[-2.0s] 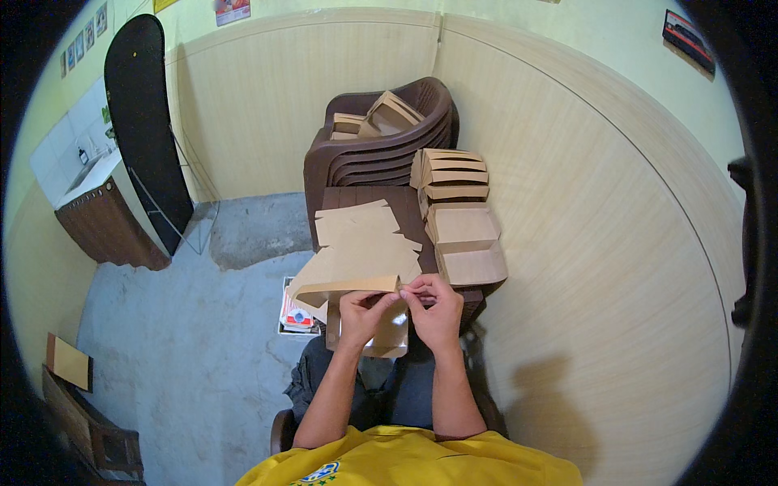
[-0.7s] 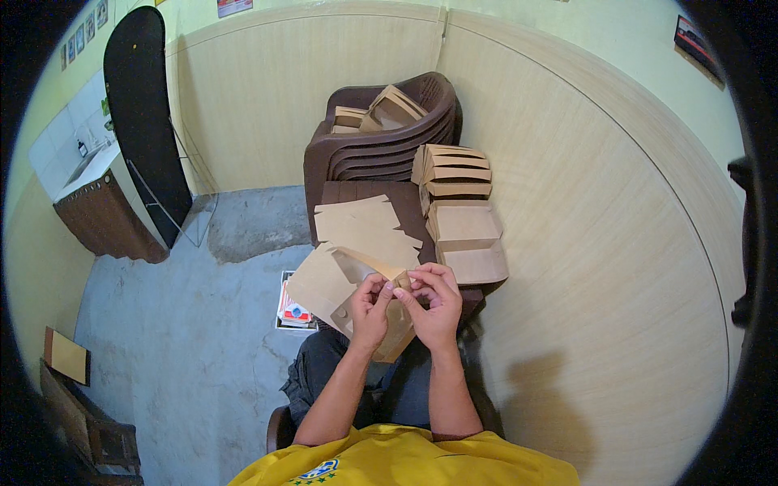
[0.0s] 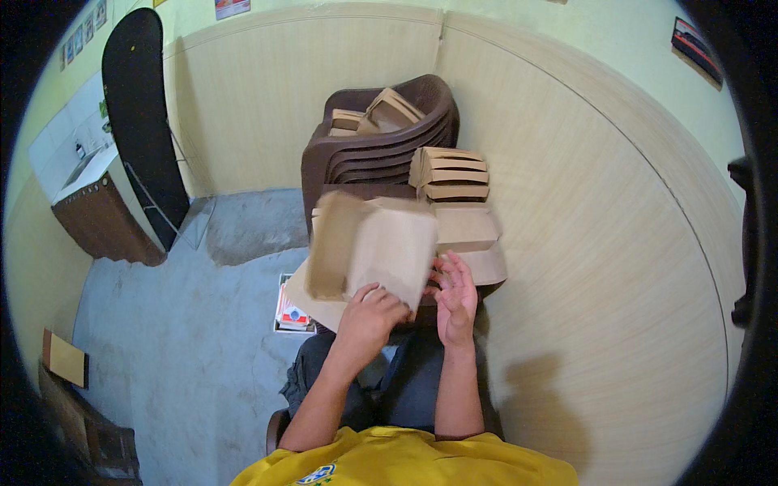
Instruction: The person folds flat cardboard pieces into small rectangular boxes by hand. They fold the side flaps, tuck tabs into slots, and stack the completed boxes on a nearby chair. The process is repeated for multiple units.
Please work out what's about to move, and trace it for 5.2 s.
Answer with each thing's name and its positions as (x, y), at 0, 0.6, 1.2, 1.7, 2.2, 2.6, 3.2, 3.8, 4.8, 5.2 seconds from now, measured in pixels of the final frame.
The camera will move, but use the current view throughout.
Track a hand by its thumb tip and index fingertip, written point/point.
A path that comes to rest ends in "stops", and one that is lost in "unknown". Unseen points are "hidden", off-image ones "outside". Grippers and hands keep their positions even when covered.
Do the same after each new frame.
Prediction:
folded cardboard clamshell box: (371, 253) (379, 254) (387, 249) (372, 257) (367, 261) (356, 269) (350, 289) (343, 291) (369, 283) (390, 280)
left hand: (400, 319)/(404, 312) (417, 303)/(415, 272) (407, 298)/(403, 285) (397, 294)/(395, 280) (401, 295)/(388, 292) (400, 293)/(388, 287) (406, 292)/(399, 281) (399, 289)/(393, 282) (347, 261)/(342, 258) (339, 297)/(337, 257)
right hand: (431, 291)/(448, 255) (438, 278)/(448, 268) (421, 284)/(426, 285) (414, 292)/(415, 281) (415, 292)/(418, 284) (414, 290)/(414, 285) (418, 284)/(416, 277) (408, 288)/(413, 280) (403, 308)/(428, 268) (453, 282)/(466, 262)

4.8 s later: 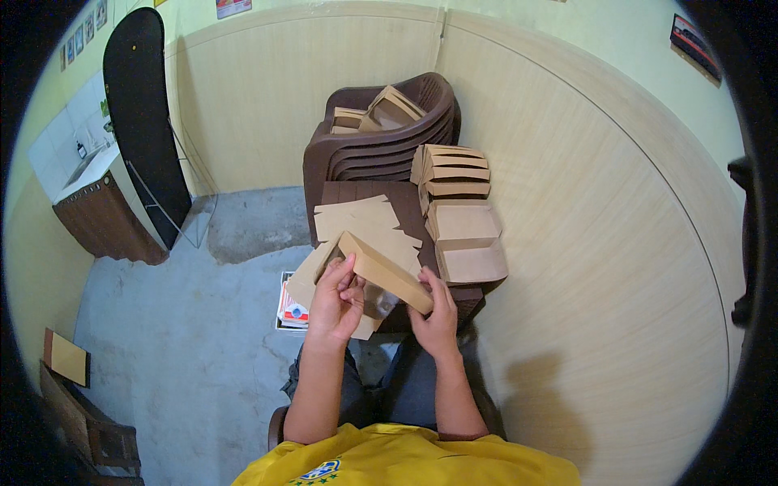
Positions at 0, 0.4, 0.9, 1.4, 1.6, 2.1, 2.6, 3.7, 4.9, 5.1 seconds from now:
folded cardboard clamshell box: (371, 279) (392, 276) (410, 288) (410, 295) (407, 291) (424, 301) (470, 239) stops
flat die-cut cardboard blank: (314, 273) (314, 273) (314, 273) (314, 273) (314, 273) (314, 273) (314, 273) (337, 254) (350, 253) (349, 247)
left hand: (349, 257)/(344, 255) (341, 293)/(338, 253) (336, 321)/(362, 265) (340, 328)/(365, 269) (375, 334)/(369, 265) (399, 316)/(382, 261) (450, 260)/(442, 254) (330, 296)/(306, 289) (366, 290)/(365, 283) (355, 276)/(359, 268)
right hand: (405, 304)/(430, 265) (455, 278)/(468, 259) (463, 274)/(478, 251) (449, 287)/(476, 254) (432, 298)/(465, 257) (434, 301)/(434, 277) (467, 244)/(459, 222) (410, 300)/(420, 284) (390, 283)/(391, 275) (382, 268)/(392, 251)

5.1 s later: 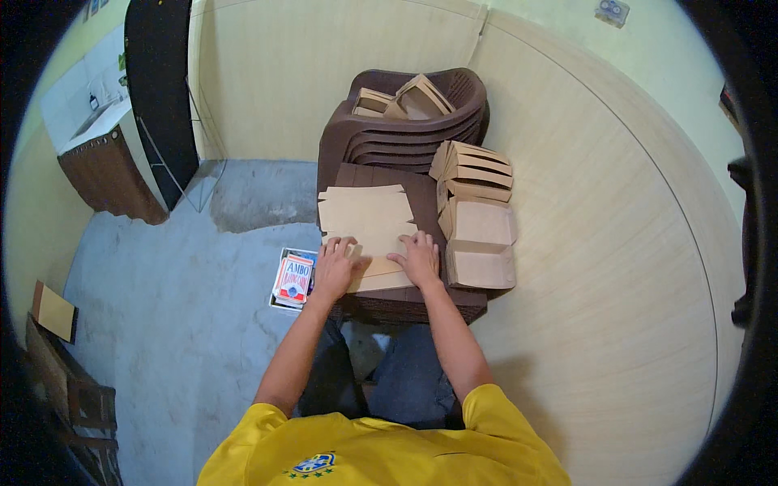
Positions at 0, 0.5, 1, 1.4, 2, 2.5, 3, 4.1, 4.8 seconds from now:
flat die-cut cardboard blank: (368, 236) (363, 223) (352, 229) (354, 233) (340, 238) (345, 241) (344, 239) (364, 244) (375, 234)
left hand: (361, 262)/(366, 254) (361, 263)/(368, 257) (367, 288)/(357, 276) (396, 278)/(398, 261) (376, 264)/(378, 246) (354, 236)/(355, 219) (357, 247)/(359, 227) (355, 298)/(347, 276) (339, 241)/(312, 203)
right hand: (389, 256)/(401, 240) (390, 260)/(418, 240) (412, 257)/(433, 234) (410, 266)/(410, 247) (414, 241)/(396, 231) (352, 272)/(371, 244) (355, 228)/(383, 214) (418, 243)/(435, 238) (408, 286)/(394, 258)

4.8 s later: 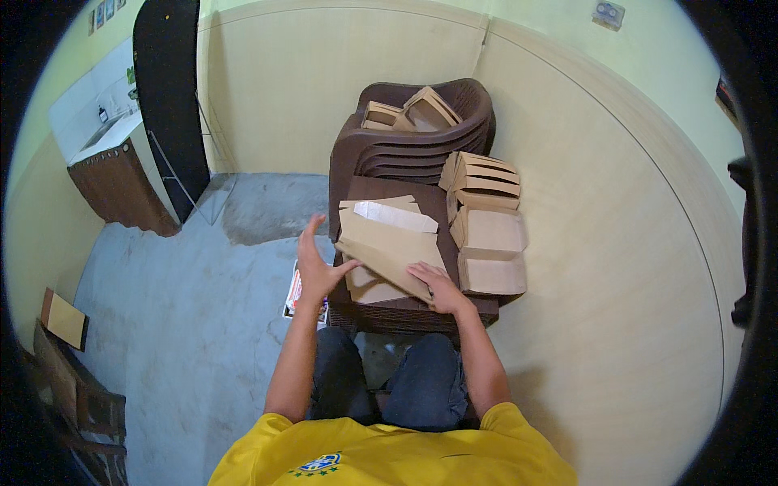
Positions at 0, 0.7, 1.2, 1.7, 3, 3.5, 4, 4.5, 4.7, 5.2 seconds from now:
flat die-cut cardboard blank: (389, 249) (385, 242) (379, 263) (383, 255) (355, 266) (355, 269) stops
flat die-cut cardboard blank: (372, 287) (372, 287) (372, 287) (365, 207) (376, 209) stops
left hand: (353, 256)/(327, 220) (360, 253)/(342, 233) (377, 283)/(367, 270) (381, 272)/(370, 262) (397, 272)/(397, 251) (401, 271)/(402, 252) (400, 272)/(404, 248) (395, 258)/(396, 240) (397, 262)/(397, 244) (397, 266)/(398, 246)
right hand: (421, 298)/(406, 272) (414, 256)/(425, 248) (415, 248)/(437, 236) (398, 259)/(421, 260) (414, 270)/(409, 261) (407, 275)/(421, 244) (388, 276)/(412, 241) (372, 278)/(404, 245) (383, 285)/(417, 256) (380, 259)/(405, 234)

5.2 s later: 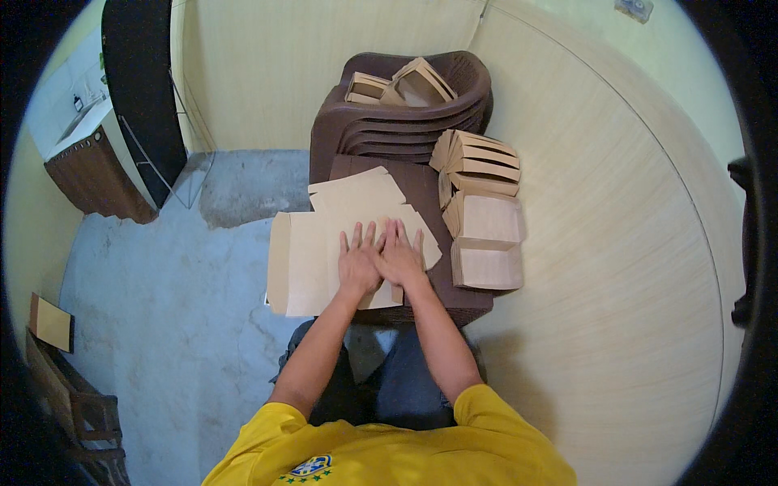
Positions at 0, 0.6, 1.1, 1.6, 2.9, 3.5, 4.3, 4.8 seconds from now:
flat die-cut cardboard blank: (333, 260) (331, 261) (336, 260) (324, 243) stops
left hand: (385, 255)/(385, 232) (383, 253)/(382, 231) (387, 251)/(394, 231) (379, 276)/(380, 251) (386, 258)/(379, 254) (385, 261)/(379, 256) (384, 253)/(377, 247) (388, 259)/(381, 250)
right hand: (366, 247)/(393, 218) (371, 279)/(398, 249) (402, 286)/(407, 260) (390, 270)/(386, 253) (393, 261)/(407, 248) (388, 268)/(406, 249) (394, 268)/(407, 250) (399, 266)/(407, 251)

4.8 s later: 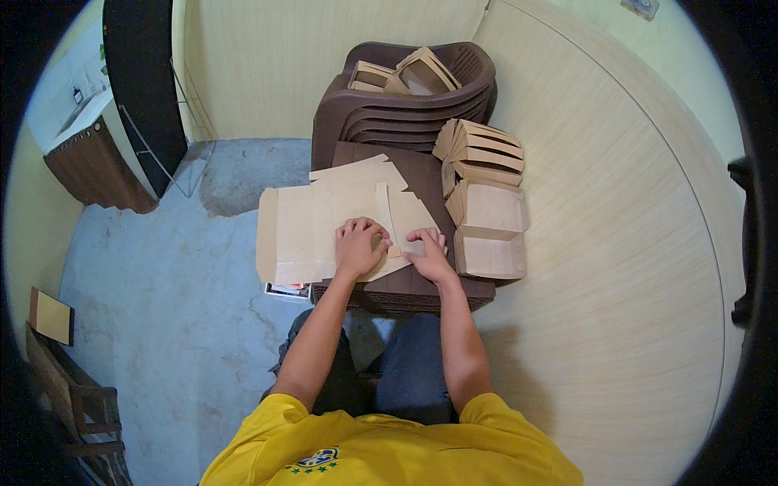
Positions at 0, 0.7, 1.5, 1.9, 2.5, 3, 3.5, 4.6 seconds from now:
left hand: (390, 247)/(383, 238) (393, 271)/(389, 246) (386, 258)/(383, 250) (391, 250)/(384, 244) (387, 249)/(380, 237) (386, 247)/(381, 238) stops
right hand: (401, 255)/(409, 239) (407, 266)/(404, 248) (397, 260)/(404, 248) (395, 259)/(405, 249) (395, 257)/(405, 250) (395, 254)/(405, 245) (394, 252)/(408, 241) (409, 236)/(411, 237)

